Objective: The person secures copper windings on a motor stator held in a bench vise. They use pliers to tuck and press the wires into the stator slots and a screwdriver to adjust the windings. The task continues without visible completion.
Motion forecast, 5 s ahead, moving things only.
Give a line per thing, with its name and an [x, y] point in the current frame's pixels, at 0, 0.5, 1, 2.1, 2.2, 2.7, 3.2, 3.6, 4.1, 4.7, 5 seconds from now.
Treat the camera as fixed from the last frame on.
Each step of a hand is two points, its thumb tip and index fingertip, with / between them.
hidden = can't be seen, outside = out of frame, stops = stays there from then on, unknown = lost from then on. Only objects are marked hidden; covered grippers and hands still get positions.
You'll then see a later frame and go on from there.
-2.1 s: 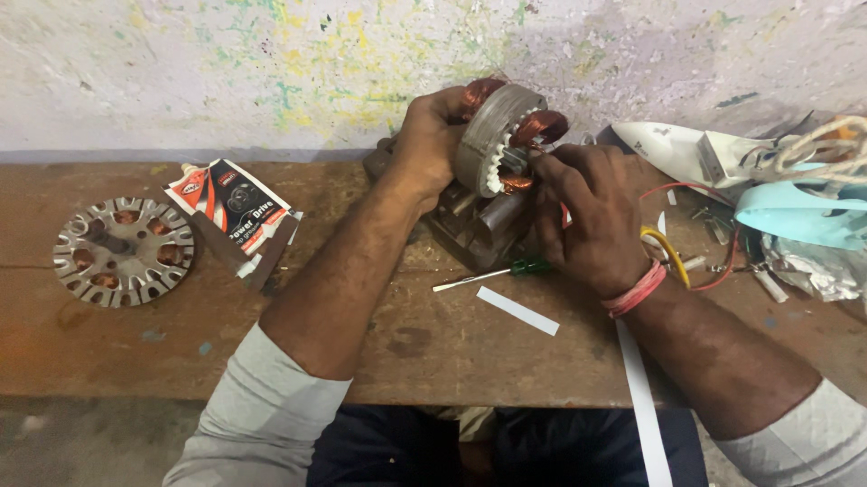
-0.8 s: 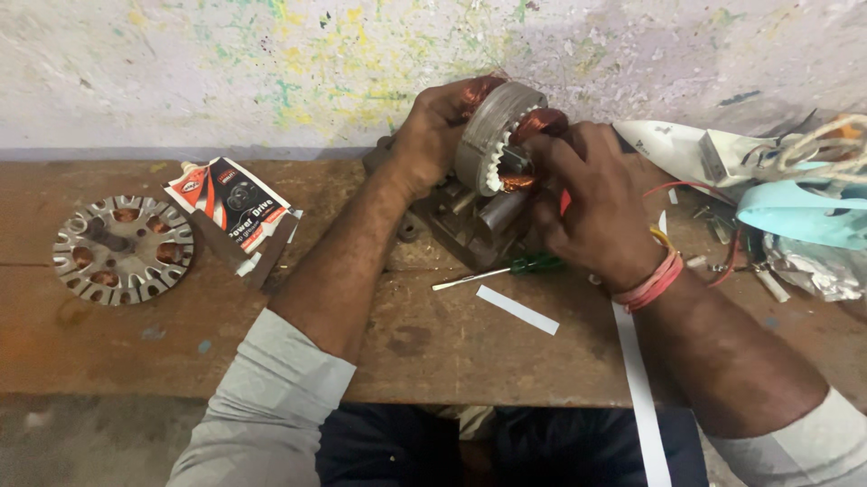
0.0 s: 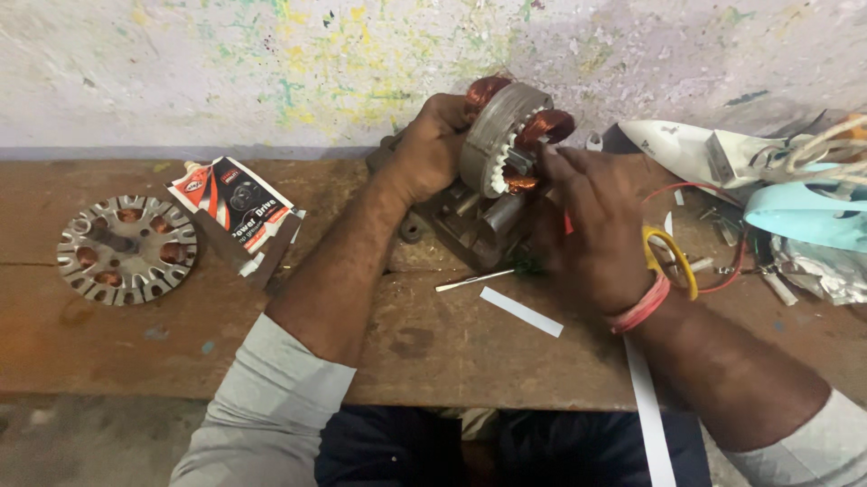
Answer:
left hand: [502, 139]/[515, 131] [500, 133]/[509, 119] [512, 137]/[519, 110] [479, 111]/[499, 96] [474, 107]/[501, 99] [476, 125]/[503, 119] [486, 113]/[514, 120] [503, 126]/[515, 108] [483, 102]/[483, 82] [454, 79]/[474, 104] [472, 93]/[485, 95]
right hand: [551, 211]/[548, 149] [545, 210]/[551, 151] [559, 206]/[554, 173] [562, 179]/[570, 157] [572, 174]/[581, 151] [563, 194]/[564, 176] [536, 191]/[550, 155] [534, 196]/[550, 156] [577, 188]/[580, 159] [580, 210]/[560, 148] [567, 211]/[543, 149]

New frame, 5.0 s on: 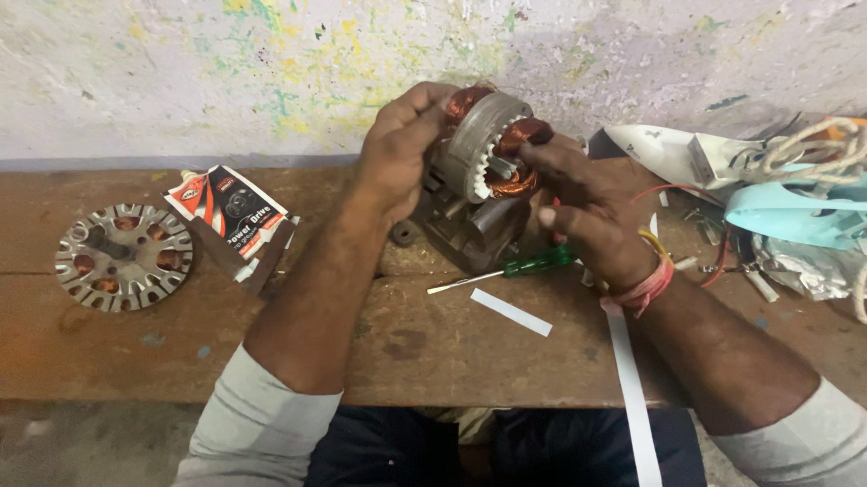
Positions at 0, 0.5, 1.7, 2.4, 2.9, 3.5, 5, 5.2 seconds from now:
left hand: [453, 101]/[468, 102] [480, 129]/[495, 104] [479, 161]/[486, 139] [478, 150]/[489, 123] [480, 160]/[493, 112] [482, 156]/[490, 98] [447, 154]/[477, 138] [450, 152]/[479, 136]
right hand: [549, 214]/[524, 154] [530, 211]/[513, 166] [511, 200]/[525, 149] [506, 196]/[506, 166] [509, 175]/[509, 160] [522, 163]/[525, 153] [524, 199]/[519, 187] [505, 220]/[506, 173]

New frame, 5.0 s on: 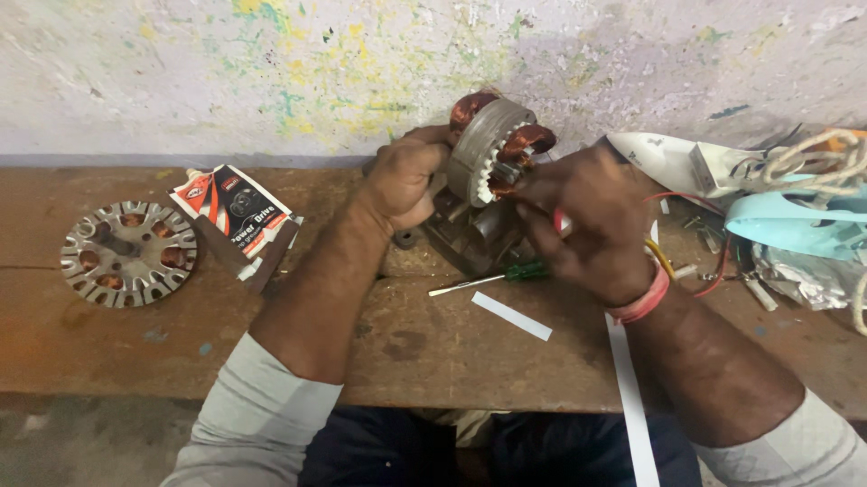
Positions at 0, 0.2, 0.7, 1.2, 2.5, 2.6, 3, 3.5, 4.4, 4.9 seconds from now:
left hand: [453, 159]/[484, 143] [456, 156]/[485, 141] [449, 155]/[485, 150] [454, 147]/[474, 124] [449, 126]/[459, 108] [451, 124]/[460, 108] [451, 129]/[464, 102] [440, 124]/[471, 66] [446, 142]/[483, 80] [459, 149]/[495, 54]
right hand: [530, 205]/[526, 193] [511, 225]/[513, 179] [518, 208]/[518, 195] [521, 208]/[523, 199] [510, 209]/[508, 171] [511, 204]/[513, 170] [561, 162]/[565, 153] [539, 197]/[543, 181] [525, 231]/[506, 199] [526, 195]/[515, 187]

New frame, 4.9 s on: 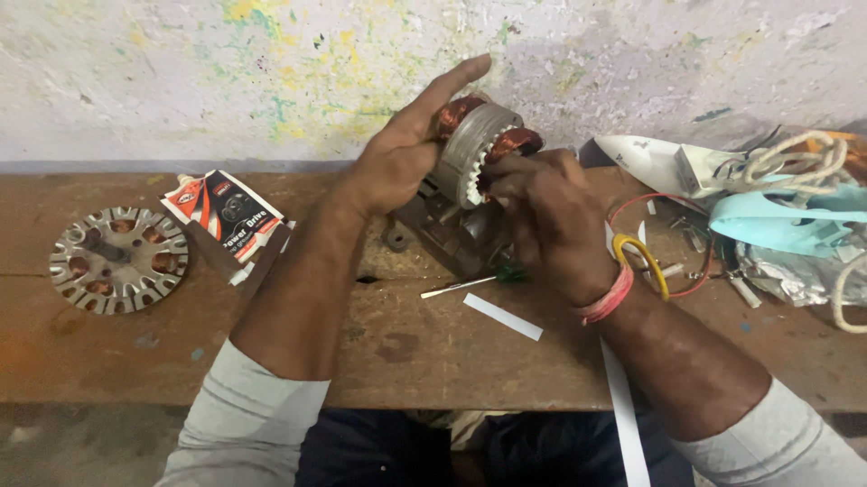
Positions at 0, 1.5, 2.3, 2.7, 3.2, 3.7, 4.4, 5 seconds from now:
left hand: [445, 152]/[478, 60] [521, 154]/[547, 94] [485, 107]/[458, 67] [493, 116]/[453, 58] [416, 93]/[403, 42] [459, 141]/[474, 113] [464, 130]/[493, 111] [467, 133]/[489, 132]
right hand: [510, 197]/[499, 189] [539, 171]/[542, 159] [525, 176]/[548, 133] [513, 180]/[524, 132] [515, 184]/[537, 131] [536, 218]/[519, 190] [509, 208]/[508, 191] [502, 210]/[507, 193]

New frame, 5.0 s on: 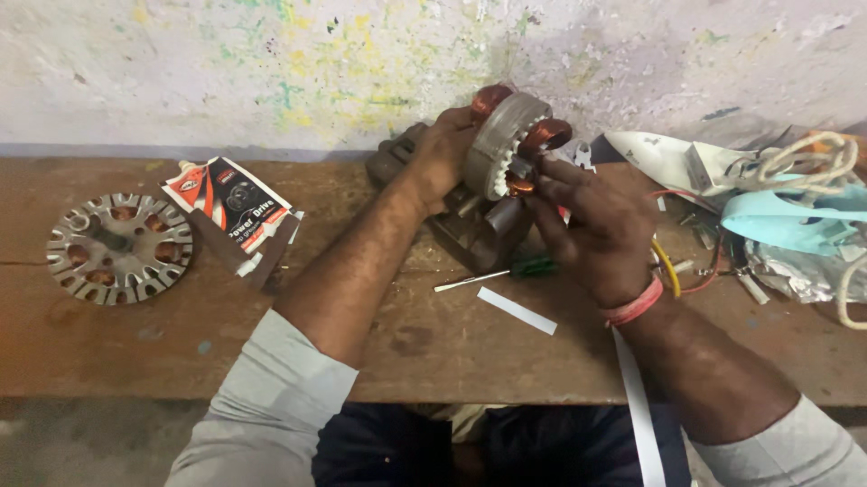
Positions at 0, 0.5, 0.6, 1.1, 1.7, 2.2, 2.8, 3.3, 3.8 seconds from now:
right hand: [534, 200]/[541, 183] [536, 222]/[544, 191] [550, 214]/[562, 185] [532, 220]/[532, 167] [542, 231]/[534, 155] [528, 248]/[553, 160] [525, 179]/[569, 89] [520, 151]/[534, 80] [524, 151]/[540, 90]

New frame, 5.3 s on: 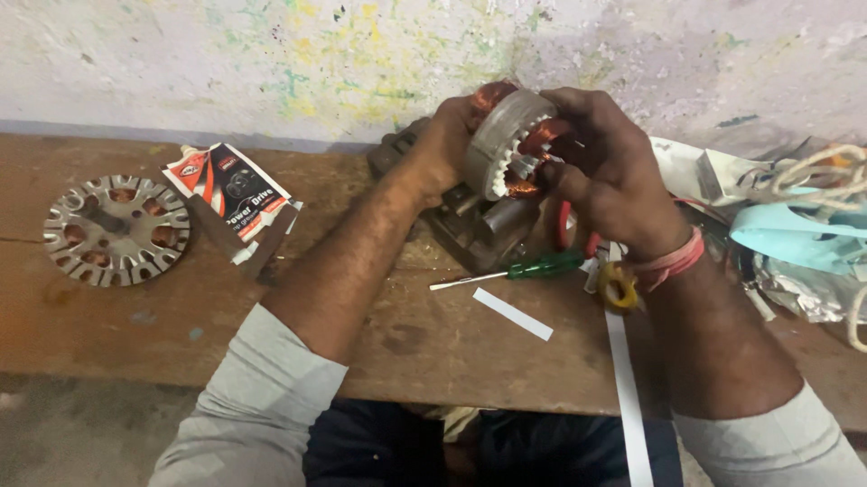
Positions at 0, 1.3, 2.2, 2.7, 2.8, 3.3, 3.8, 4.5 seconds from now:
left hand: [520, 145]/[531, 124] [521, 146]/[528, 128] [485, 115]/[512, 117] [497, 129]/[514, 125] [493, 132]/[511, 122] [486, 125]/[505, 118] [490, 110]/[510, 123] [505, 120]/[524, 123]
right hand: [554, 173]/[546, 103] [551, 194]/[551, 185] [566, 193]/[556, 181] [565, 180]/[562, 175] [573, 177]/[562, 171] [547, 198]/[558, 188] [549, 214]/[543, 149] [545, 217]/[547, 149]

